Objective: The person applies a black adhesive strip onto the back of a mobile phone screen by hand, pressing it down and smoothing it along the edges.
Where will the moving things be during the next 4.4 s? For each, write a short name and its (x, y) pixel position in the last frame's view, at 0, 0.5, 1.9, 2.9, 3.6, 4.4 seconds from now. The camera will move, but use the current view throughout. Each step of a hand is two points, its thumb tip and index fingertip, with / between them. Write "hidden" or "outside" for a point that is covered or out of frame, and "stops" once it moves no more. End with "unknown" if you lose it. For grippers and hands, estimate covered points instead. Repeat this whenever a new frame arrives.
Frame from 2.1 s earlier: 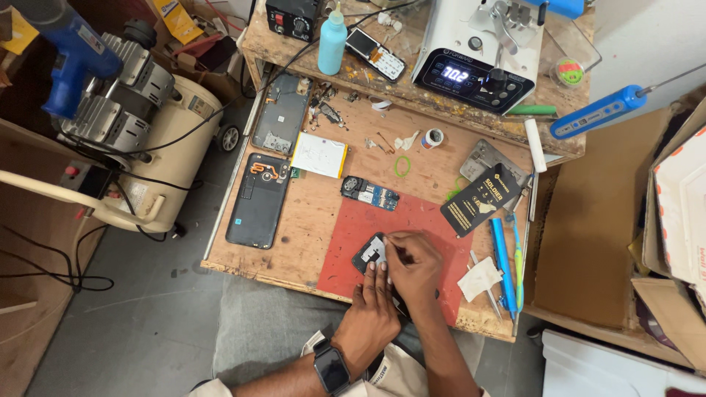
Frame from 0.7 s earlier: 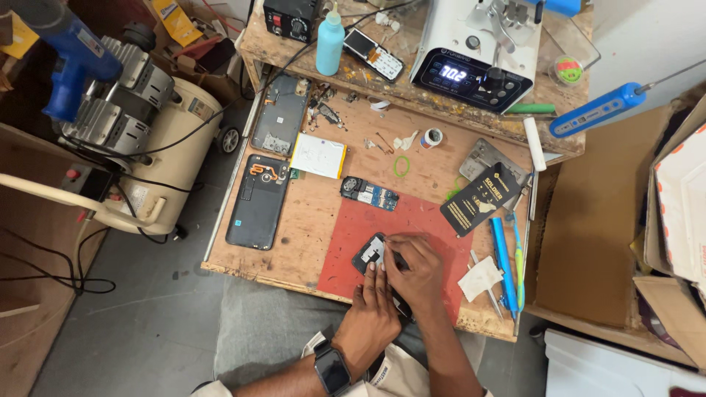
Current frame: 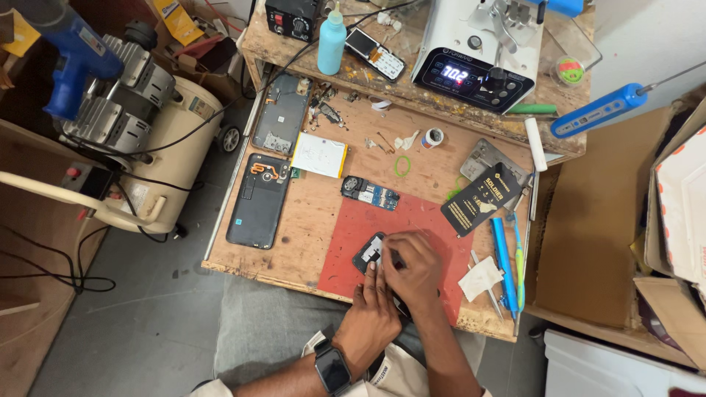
left hand: (382, 308)/(381, 279) (381, 308)/(380, 280) (362, 254)/(361, 250) (337, 249)/(332, 242) (385, 344)/(390, 282) (379, 347)/(391, 285)

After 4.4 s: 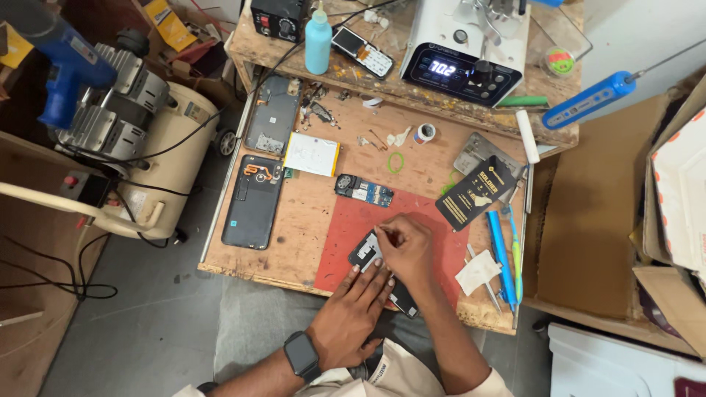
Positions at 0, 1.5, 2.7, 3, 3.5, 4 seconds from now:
thin metal scraper tool: (385, 230) (387, 232) (387, 231) (382, 237) (380, 243) (378, 252)
left hand: (377, 345)/(388, 284) (359, 255)/(358, 251) (356, 266)/(349, 253) (326, 265)/(333, 234) (375, 318)/(376, 275) (379, 325)/(369, 289)
right hand: (376, 232)/(379, 235) (379, 229)/(382, 229) (379, 228)/(381, 227) (372, 235)/(375, 231) (370, 241)/(371, 236) (364, 248)/(365, 246)

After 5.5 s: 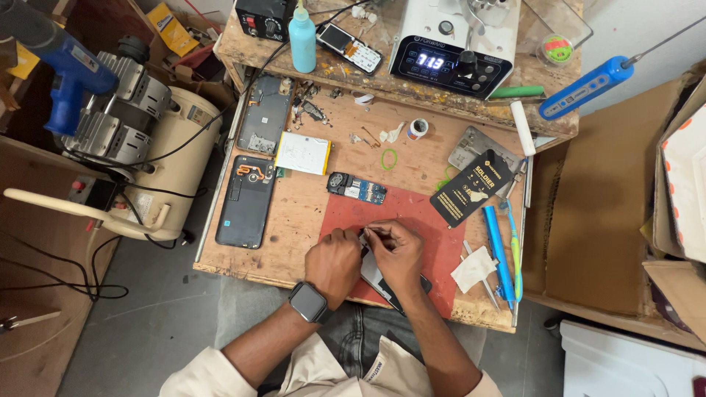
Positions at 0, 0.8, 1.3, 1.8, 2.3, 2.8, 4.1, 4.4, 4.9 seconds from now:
thin metal scraper tool: (377, 232) (376, 232) (376, 232) (380, 231) (379, 231) (375, 237) (366, 251) (359, 258) (360, 254)
left hand: (348, 251)/(347, 245) (344, 270)/(342, 260) (325, 290)/(324, 284) (365, 306)/(366, 266) (375, 339)/(380, 278) (375, 342)/(377, 282) (376, 344)/(376, 289) (375, 343)/(373, 296) (373, 339)/(371, 291)
right hand: (369, 230)/(370, 227) (368, 230)/(368, 227) (367, 230)/(369, 226) (372, 228)/(373, 223) (374, 227)/(373, 223) (367, 231)/(370, 234) (354, 245)/(359, 246) (347, 254)/(352, 252) (347, 251)/(350, 248)

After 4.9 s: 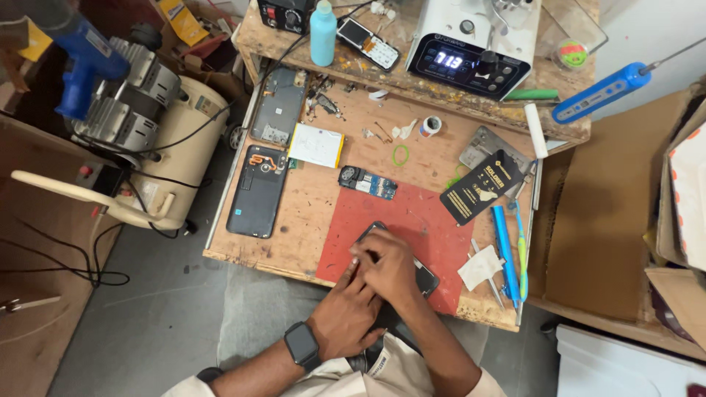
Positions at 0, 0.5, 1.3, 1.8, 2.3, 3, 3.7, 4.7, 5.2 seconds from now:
thin metal scraper tool: (370, 253) (376, 245) (381, 235) (381, 235) (379, 239) (375, 244) stops
left hand: (380, 336)/(379, 289) (381, 332)/(383, 288) (351, 255)/(352, 250) (355, 255)/(348, 245) (371, 307)/(374, 274) (375, 334)/(378, 281) stops
right hand: (357, 249)/(360, 246) (361, 247)/(364, 248) (368, 233)/(371, 232) (368, 232)/(370, 230) (365, 238)/(366, 232) (363, 244)/(362, 236) (361, 247)/(360, 241) (362, 241)/(363, 237) (358, 246)/(358, 241)

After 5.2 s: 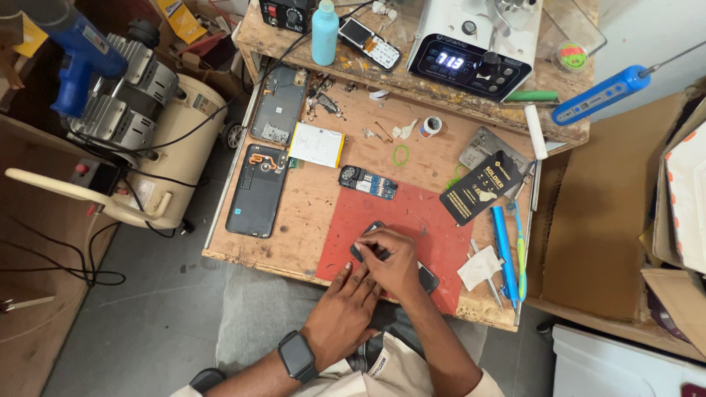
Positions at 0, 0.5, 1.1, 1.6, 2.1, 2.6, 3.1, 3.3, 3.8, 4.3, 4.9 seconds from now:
thin metal scraper tool: (376, 246) (377, 243) (378, 242) (384, 232) (384, 230) (383, 231) (382, 231) (382, 231) (384, 230) (382, 246) (403, 235)
left hand: (374, 336)/(378, 282) (375, 336)/(377, 281) (376, 336)/(377, 281) (352, 253)/(342, 244) (349, 256)/(351, 252) (349, 260)/(344, 249) (351, 287)/(346, 276) (363, 317)/(360, 305) (353, 248)/(347, 237) (356, 248)/(354, 243) (355, 250)/(344, 243)
right hand: (359, 244)/(359, 239) (363, 240)/(363, 236) (363, 238)/(365, 234) (374, 231)/(373, 226) (374, 229)/(374, 225) (373, 228)/(374, 224) (372, 228)/(373, 224) (371, 228)/(373, 224) (373, 228)/(373, 225) (375, 245)/(378, 244) (397, 232)/(393, 234)

